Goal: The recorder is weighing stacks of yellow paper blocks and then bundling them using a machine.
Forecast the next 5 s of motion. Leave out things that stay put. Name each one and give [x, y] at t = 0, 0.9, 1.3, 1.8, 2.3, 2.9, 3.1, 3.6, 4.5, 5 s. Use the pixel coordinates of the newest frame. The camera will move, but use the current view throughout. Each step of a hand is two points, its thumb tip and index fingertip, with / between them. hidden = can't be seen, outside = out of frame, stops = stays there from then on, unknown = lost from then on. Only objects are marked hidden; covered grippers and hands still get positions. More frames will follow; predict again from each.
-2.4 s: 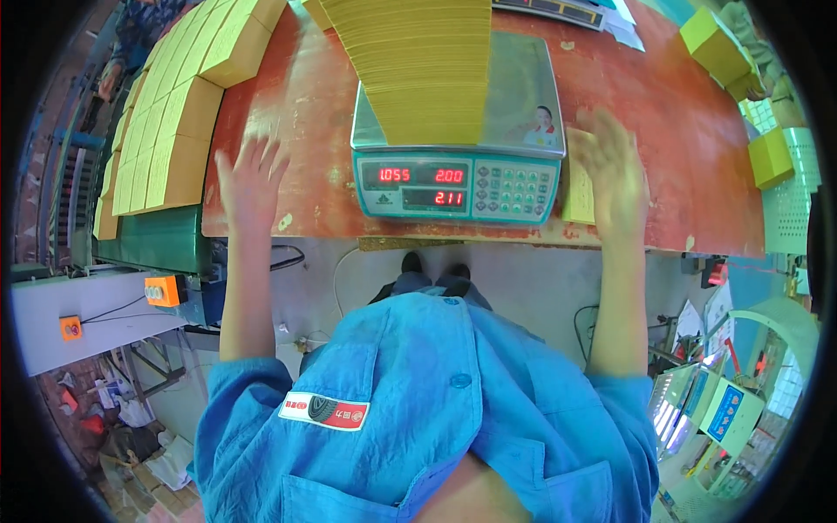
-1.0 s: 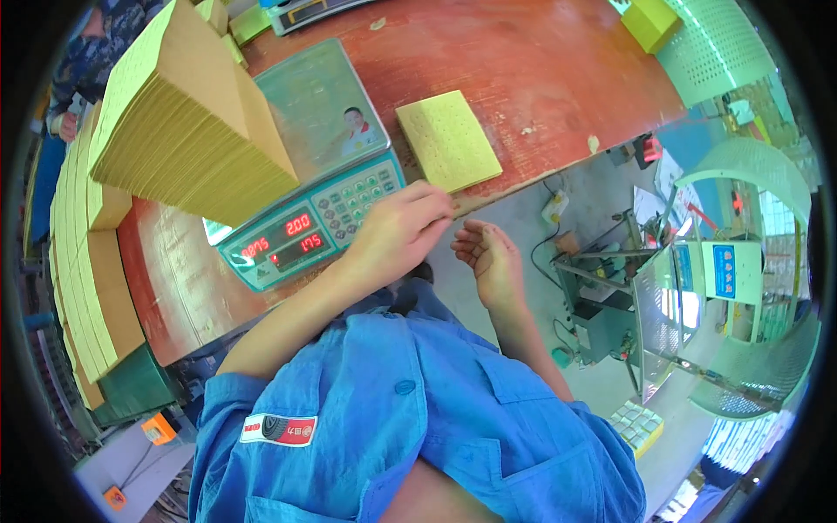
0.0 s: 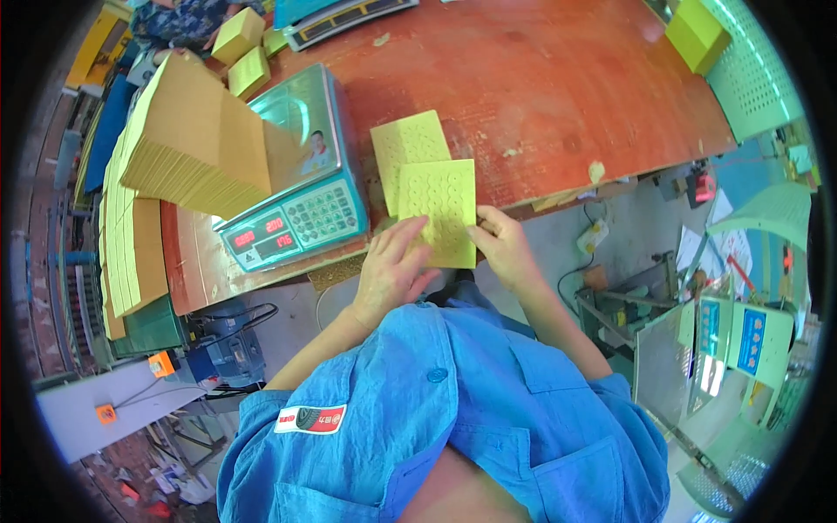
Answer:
tall yellow paper stack: [194, 144] [194, 144] [194, 144] [194, 144] [194, 144] [235, 145] [218, 175] [200, 186] [605, 47] [669, 32]
thin bunch of yellow sheets: [437, 213] [161, 91] [172, 91] [155, 113] hidden hidden hidden hidden hidden hidden
left hand: [430, 270]/[427, 248] [129, 123]/[134, 138] [145, 116]/[148, 129] [128, 169]/[140, 173] [128, 234]/[142, 233] [127, 98]/[152, 88] [158, 134]/[182, 125] [140, 167]/[168, 156] [608, 2]/[609, 24] [680, 1]/[663, 6]
right hand: [471, 224]/[463, 216] [143, 94]/[156, 58] [170, 83]/[179, 54] [191, 80]/[194, 58] [288, 97]/[288, 79] [253, 77]/[248, 88] [249, 113]/[246, 119] [266, 222]/[265, 223] [653, 84]/[653, 80] [673, 125]/[677, 118]

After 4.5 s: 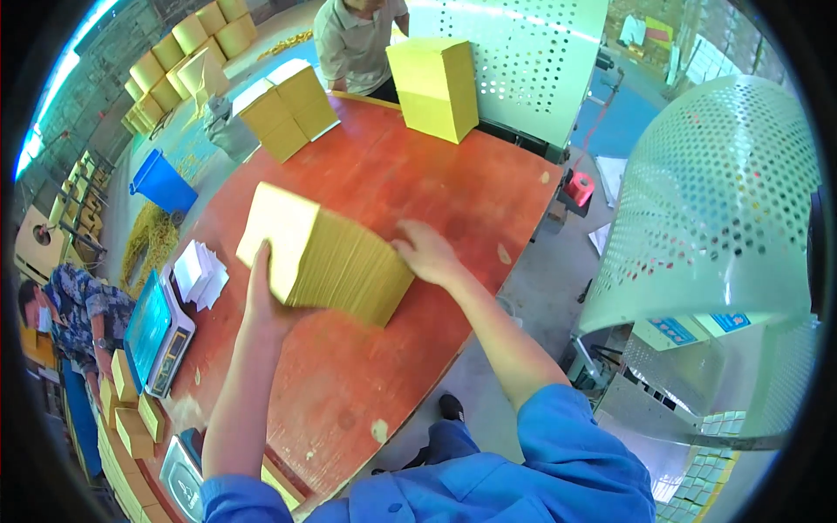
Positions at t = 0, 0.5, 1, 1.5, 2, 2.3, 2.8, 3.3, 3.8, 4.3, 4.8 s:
tall yellow paper stack: [327, 255] [404, 118] [408, 108] [384, 141] stops
yellow paper block: outside outside outside outside outside outside outside outside outside [173, 507] [177, 504]
left hand: [265, 243]/[300, 244] [374, 79]/[372, 100] [417, 163]/[413, 156] outside outside outside outside outside outside outside [149, 522]/outside
right hand: [398, 241]/[401, 226] [453, 258]/[451, 246] [482, 240]/[477, 233] [219, 457]/[205, 452] outside outside outside outside outside [179, 519]/[157, 510] outside

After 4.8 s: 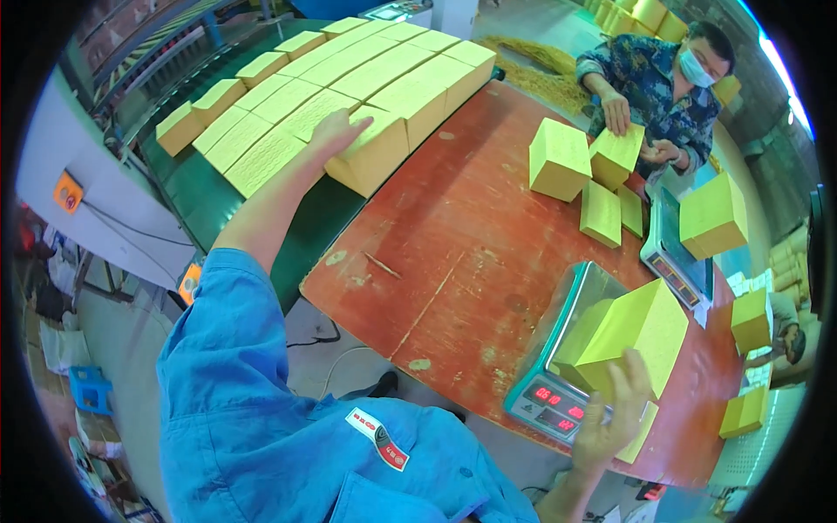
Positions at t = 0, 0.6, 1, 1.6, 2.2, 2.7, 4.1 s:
yellow paper block: [369, 149] [372, 149] [419, 251] [423, 340] [411, 362] [412, 366] [667, 318]
left hand: [372, 121]/[347, 117] [383, 128]/[368, 123] [430, 252]/[449, 241] [349, 348]/[353, 340] [374, 373]/[386, 356] [364, 369]/[386, 350] [698, 283]/[677, 275]
right hand: [600, 394]/[613, 366] [497, 371]/[501, 352] [495, 366]/[506, 340] [463, 354]/[468, 338] [449, 382]/[459, 365] [472, 375]/[478, 356] [683, 341]/[668, 331]

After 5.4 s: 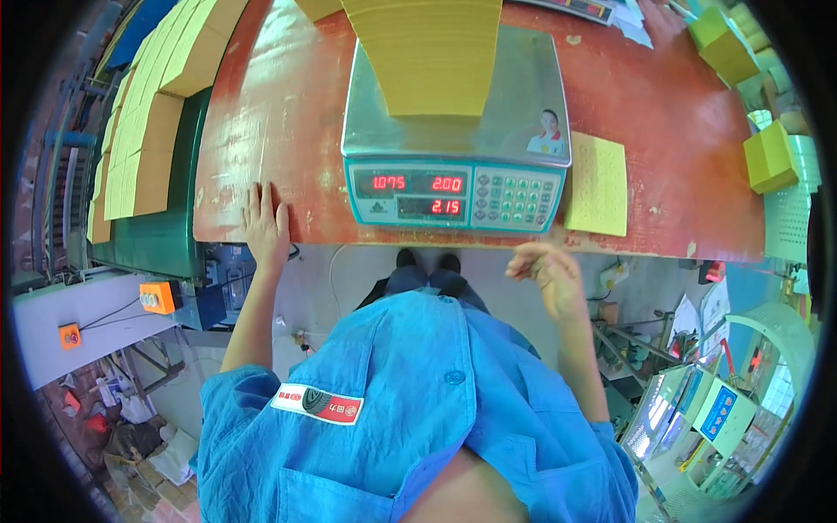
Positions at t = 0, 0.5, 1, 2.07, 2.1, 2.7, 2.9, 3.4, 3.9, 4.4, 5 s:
thin bunch of yellow sheets: [596, 183] [596, 183] [596, 183] [614, 186] [614, 186] [630, 234] [621, 244] [578, 22] outside outside hidden
right hand: [550, 258]/[523, 250] [520, 266]/[502, 255] [479, 273]/[465, 263] [590, 299]/[583, 283] [592, 297]/[586, 281] [635, 250]/[614, 245] [620, 260]/[616, 244] [645, 82]/[628, 42] outside outside [619, 104]/[616, 82]

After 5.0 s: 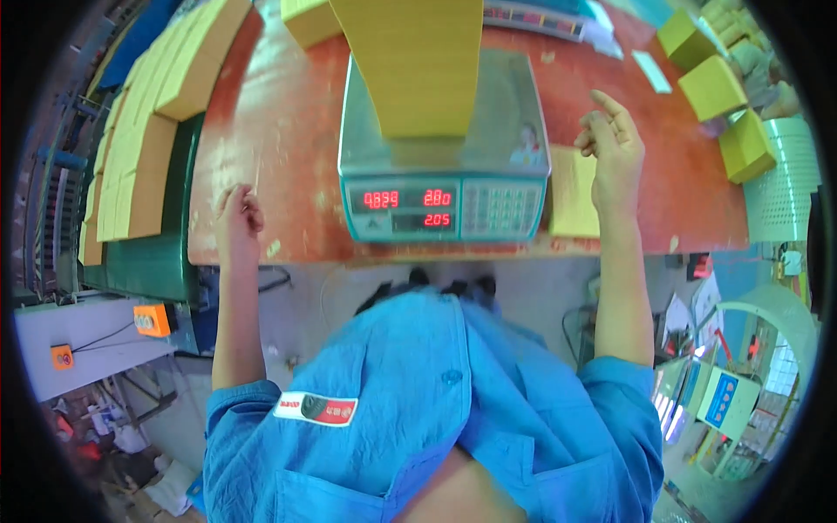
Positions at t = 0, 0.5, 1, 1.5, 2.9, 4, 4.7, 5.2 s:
yellow paper block: [424, 98] [424, 98] [424, 98] [411, 160] [703, 168] [751, 172] [726, 149] [726, 149]
yellow paper block: [412, 29] [412, 29] [412, 29] [382, 61] [717, 129] [756, 147] [746, 135] [746, 135]
yellow paper block: [184, 89] [184, 89] [184, 89] [184, 89] [184, 89] [184, 89] [184, 89] [203, 88]
left hand: [243, 189]/[251, 190] [232, 210]/[241, 210] [240, 44]/[273, 51] outside/[370, 23] [730, 128]/[714, 125] [743, 166]/[731, 138] [189, 135]/[193, 142] [189, 76]/[185, 89]
right hand: [594, 116]/[590, 97] [559, 129]/[553, 110] [520, 60]/[509, 50] [485, 97]/[483, 81] [723, 193]/[722, 190] [721, 230]/[720, 225] [316, 292]/[297, 274] [312, 261]/[303, 255]

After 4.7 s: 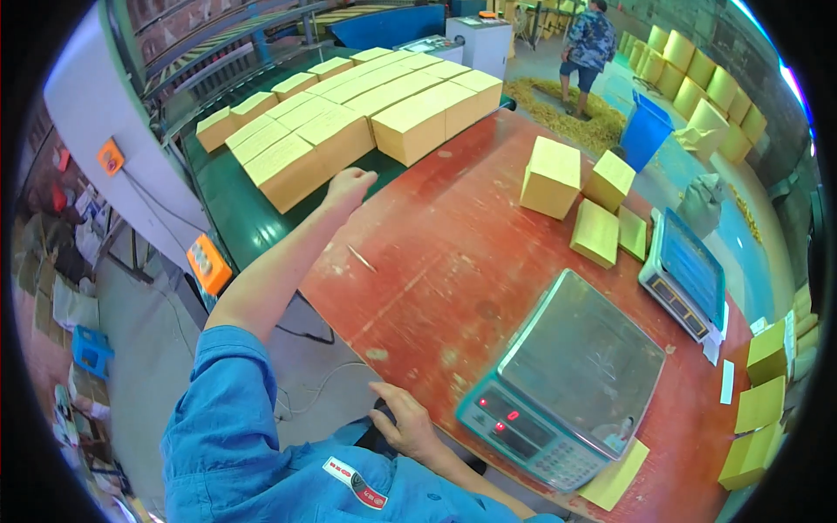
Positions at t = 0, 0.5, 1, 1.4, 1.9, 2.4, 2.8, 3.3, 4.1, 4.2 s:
yellow paper block: [408, 131] [409, 136] [414, 152] [385, 333] [375, 362] [616, 328] [603, 340] stops
yellow paper block: [449, 106] [449, 106] [449, 106] [449, 106] [449, 106] [449, 106] [449, 106] [441, 116] [441, 250] [433, 267]
left hand: [378, 174]/[374, 181] [407, 114]/[393, 119] [425, 140]/[424, 145] [402, 323]/[412, 281] [346, 325]/[365, 316] [588, 319]/[621, 321] [452, 294]/[458, 320] [437, 94]/[430, 98] [455, 242]/[472, 243] [448, 257]/[469, 255]
right hand: [380, 413]/[377, 387] [394, 383]/[391, 374] [392, 381]/[391, 374] [384, 410]/[379, 396] [377, 433]/[378, 406] [604, 372]/[640, 335] [570, 393]/[601, 356] [408, 339]/[414, 317] [444, 309]/[449, 288] [449, 306]/[460, 284]

